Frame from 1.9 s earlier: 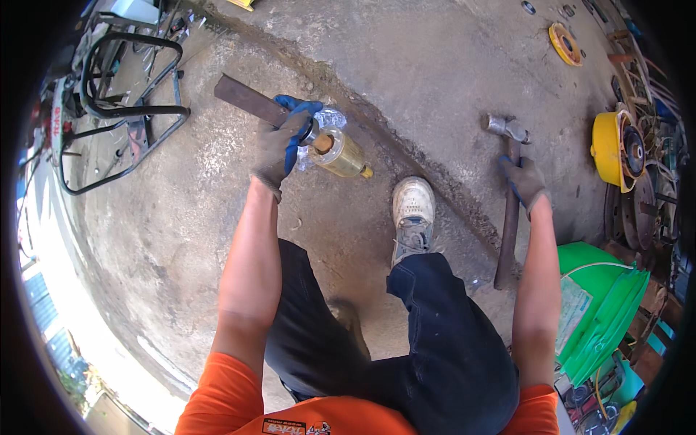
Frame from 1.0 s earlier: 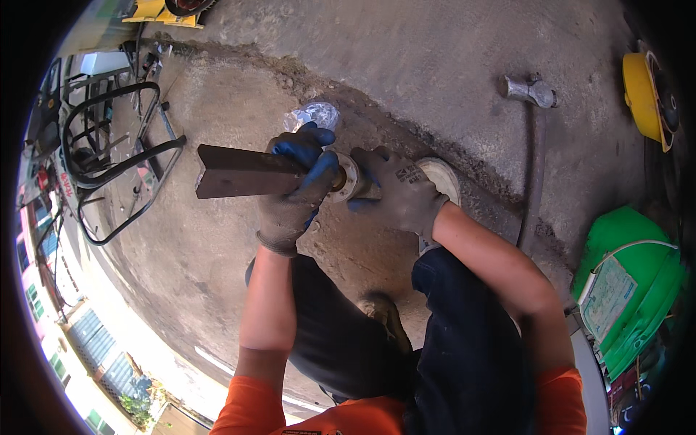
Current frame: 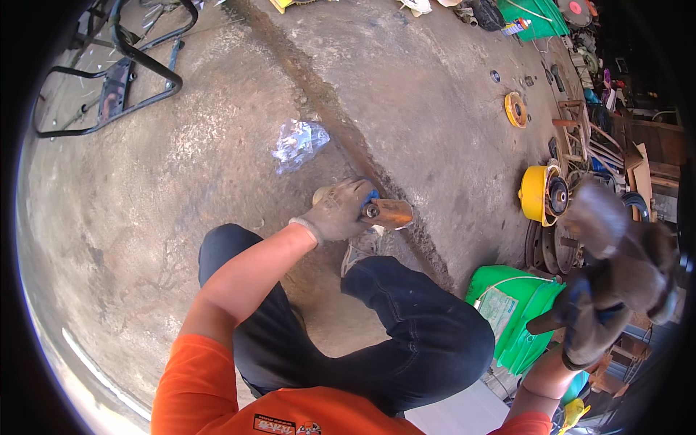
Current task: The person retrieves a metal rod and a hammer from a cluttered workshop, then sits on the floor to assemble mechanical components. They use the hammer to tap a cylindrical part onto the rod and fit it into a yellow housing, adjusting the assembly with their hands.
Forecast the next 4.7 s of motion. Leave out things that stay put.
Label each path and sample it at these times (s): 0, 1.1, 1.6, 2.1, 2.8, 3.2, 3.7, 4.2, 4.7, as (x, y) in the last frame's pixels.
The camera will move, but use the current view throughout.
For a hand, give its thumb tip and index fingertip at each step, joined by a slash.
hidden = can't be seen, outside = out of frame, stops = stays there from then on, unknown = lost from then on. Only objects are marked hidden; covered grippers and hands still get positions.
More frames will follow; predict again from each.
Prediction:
ball-peen hammer: (609, 272) (439, 204) (447, 201) stops
rusty angle iron bar: (389, 213) (275, 122) (223, 123) (249, 112) (321, 209) (320, 117) (319, 103) (313, 86) (308, 103)
cylindrical motor rotor with shaft: (332, 202) (310, 182) (314, 195) (322, 219) (362, 181) (383, 145) (379, 130) (379, 131) (365, 168)
steel ball bearing: (495, 76) (495, 76) (495, 76) (495, 76) (495, 76) (495, 76) (473, 88) (414, 124) (371, 158)
left hand: (366, 219)/(367, 193) (310, 147)/(305, 147) (258, 133)/(265, 134) (268, 118)/(275, 122) (376, 212)/(371, 206) (366, 140)/(357, 154) (365, 129)/(356, 147) (364, 114)/(374, 107) (347, 124)/(366, 118)
right hand: (579, 278)/(595, 234) (417, 194)/(426, 182) (354, 200)/(312, 188) (337, 216)/(318, 223) (357, 199)/(338, 195) (489, 88)/(485, 92) (490, 74)/(495, 80) (411, 149)/(416, 114) (367, 178)/(376, 131)

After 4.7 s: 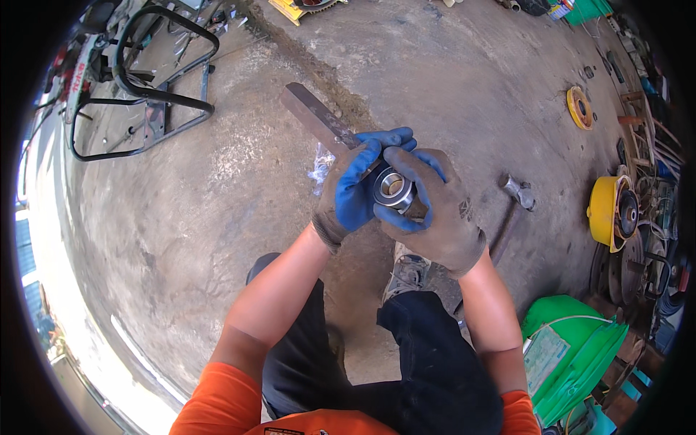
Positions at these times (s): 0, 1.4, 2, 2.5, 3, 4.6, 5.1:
rusty angle iron bar: (321, 123) (366, 150) (357, 120) (381, 145) (453, 210) (458, 194) (456, 191)
cylindrical motor rotor with shaft: (394, 196) hidden (411, 186) (418, 190) (417, 204) (377, 197) (378, 196)
steel ball bearing: (394, 187) hidden (408, 177) hidden hidden hidden hidden
left hand: (369, 143)/(394, 134) (427, 180)/(428, 152) (411, 160)/(414, 139) (421, 182)/(422, 156) (440, 221)/(435, 183) (435, 206)/(428, 179) (435, 207)/(432, 172)
right hand: (395, 209)/(400, 152) (385, 200)/(405, 152) (411, 205)/(434, 166) (505, 217)/(522, 176) (429, 235)/(440, 178) unknown

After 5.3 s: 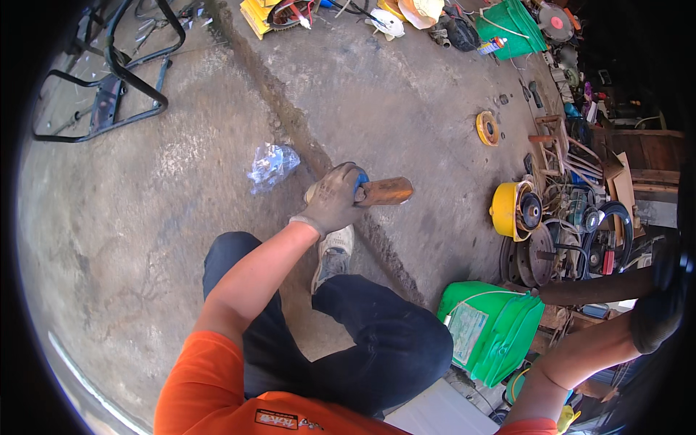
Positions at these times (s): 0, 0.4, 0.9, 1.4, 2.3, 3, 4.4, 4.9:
ball-peen hammer: (636, 283) (592, 222) (473, 244) (429, 212) (414, 199) (422, 219) (443, 233) (414, 218)
rusty angle iron bar: (384, 191) (372, 193) (377, 192) (359, 196) (346, 220) (356, 214) (344, 172) (272, 189)
cylindrical motor rotor with shaft: (318, 194) (305, 196) (308, 196) (336, 196) (326, 208) (335, 204) (323, 185) (299, 202)
left hand: (362, 200)/(358, 181) (355, 204)/(352, 183) (355, 207)/(353, 179) (349, 206)/(343, 179) (338, 212)/(334, 191) (342, 209)/(335, 184) (334, 192)/(326, 174) (308, 189)/(302, 186)
right hand: (627, 241)/(626, 224) (568, 226)/(571, 204) (459, 245)/(462, 232) (423, 200)/(426, 198) (315, 224)/(315, 196) (415, 215)/(418, 215) (425, 244)/(424, 233) (376, 203)/(400, 180)

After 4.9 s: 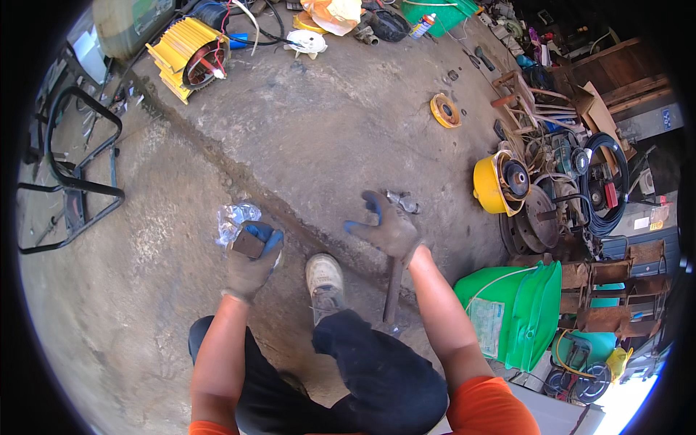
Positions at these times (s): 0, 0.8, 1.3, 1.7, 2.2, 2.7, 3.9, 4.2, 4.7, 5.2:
rusty angle iron bar: (249, 245) (378, 177) stops
cylindrical motor rotor with shaft: (272, 254) (243, 256) (252, 260) (339, 192) (360, 155) (361, 141) (367, 125) (355, 135) (365, 127) (355, 139)
steel ball bearing: hidden (200, 253) (211, 242) (319, 165) hidden hidden hidden hidden hidden hidden
round yellow motor end cover: (445, 110) (445, 110) (445, 110) (445, 110) (445, 110) (445, 110) (445, 110) (445, 110) (448, 111) (467, 90)
left hand: (277, 240)/(270, 238) (171, 227)/(187, 242) (201, 213)/(209, 225) (269, 240)/(282, 244) (360, 163)/(352, 149) (351, 200)/(334, 151) (370, 151)/(350, 117) (365, 150)/(346, 123) (376, 145)/(357, 110) (367, 153)/(343, 125)
right hand: (353, 231)/(373, 198) (321, 257)/(325, 222) (308, 303)/(315, 295) (371, 245)/(375, 262) (368, 180)/(368, 197) (368, 139)/(366, 159) (380, 108)/(379, 118) (409, 116)/(410, 132) (450, 137)/(443, 141) (467, 115)/(459, 121)

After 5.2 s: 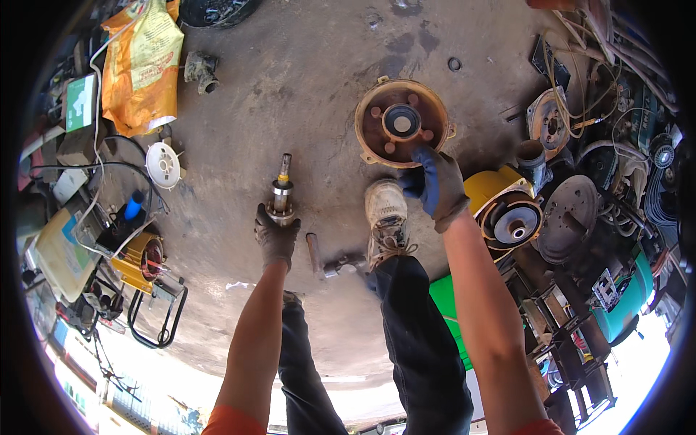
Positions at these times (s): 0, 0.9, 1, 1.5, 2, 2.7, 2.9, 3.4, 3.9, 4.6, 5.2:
ball-peen hammer: (348, 266) (348, 266) (348, 266) (348, 266) (348, 266) (348, 266) (348, 266) (348, 266) (348, 266) (385, 343) (301, 358)
cylindrical motor rotor with shaft: (280, 215) (277, 393) (273, 398) (275, 388) (281, 388) (277, 350) (277, 312) (294, 245) (266, 303) (279, 297) hidden
round yellow motor end cover: (401, 123) (275, 363) (274, 364) (270, 359) (251, 391) (243, 398) (233, 374) (245, 322) (261, 314) (269, 309) (270, 302)
left hand: (298, 224)/(262, 203) (290, 416)/(275, 375) (286, 421)/(272, 380) (285, 410)/(273, 373) (290, 407)/(287, 373) (290, 372)/(269, 331) (291, 327)/(266, 291) (275, 268)/(264, 247) (238, 301)/(240, 281) (236, 296)/(249, 269) (238, 292)/(250, 262)
right hand: (419, 146)/(408, 153) (351, 348)/(346, 331) (345, 350)/(340, 332) (334, 349)/(335, 334) (325, 372)/(317, 361) (308, 381)/(306, 374) (289, 351)/(280, 352) (286, 306)/(282, 317) (342, 309)/(348, 302) (365, 340)/(376, 333) (302, 368)/(311, 361)

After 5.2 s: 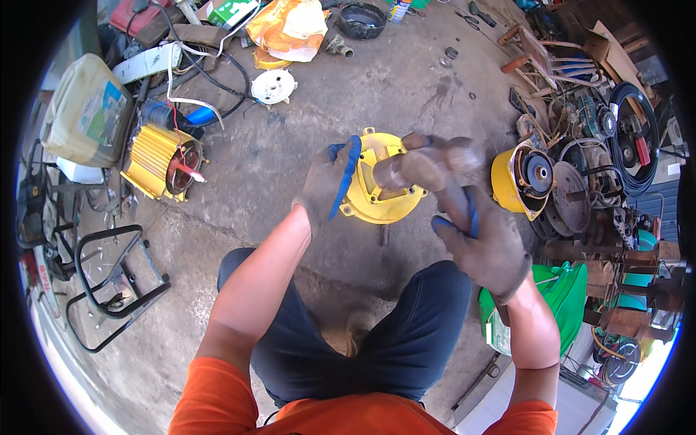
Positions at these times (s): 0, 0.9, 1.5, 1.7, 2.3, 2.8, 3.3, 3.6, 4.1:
ball-peen hammer: (448, 196) (411, 185) (445, 164) (524, 152) (562, 137) (489, 189) (435, 201) (474, 160) (493, 185)
right hand: (449, 221)/(461, 201) (428, 221)/(439, 201) (460, 199)/(471, 191) (498, 202)/(507, 181) (517, 173)/(530, 160) (485, 223)/(493, 207) (450, 226)/(460, 211) (474, 198)/(485, 185) (489, 218)/(497, 198)

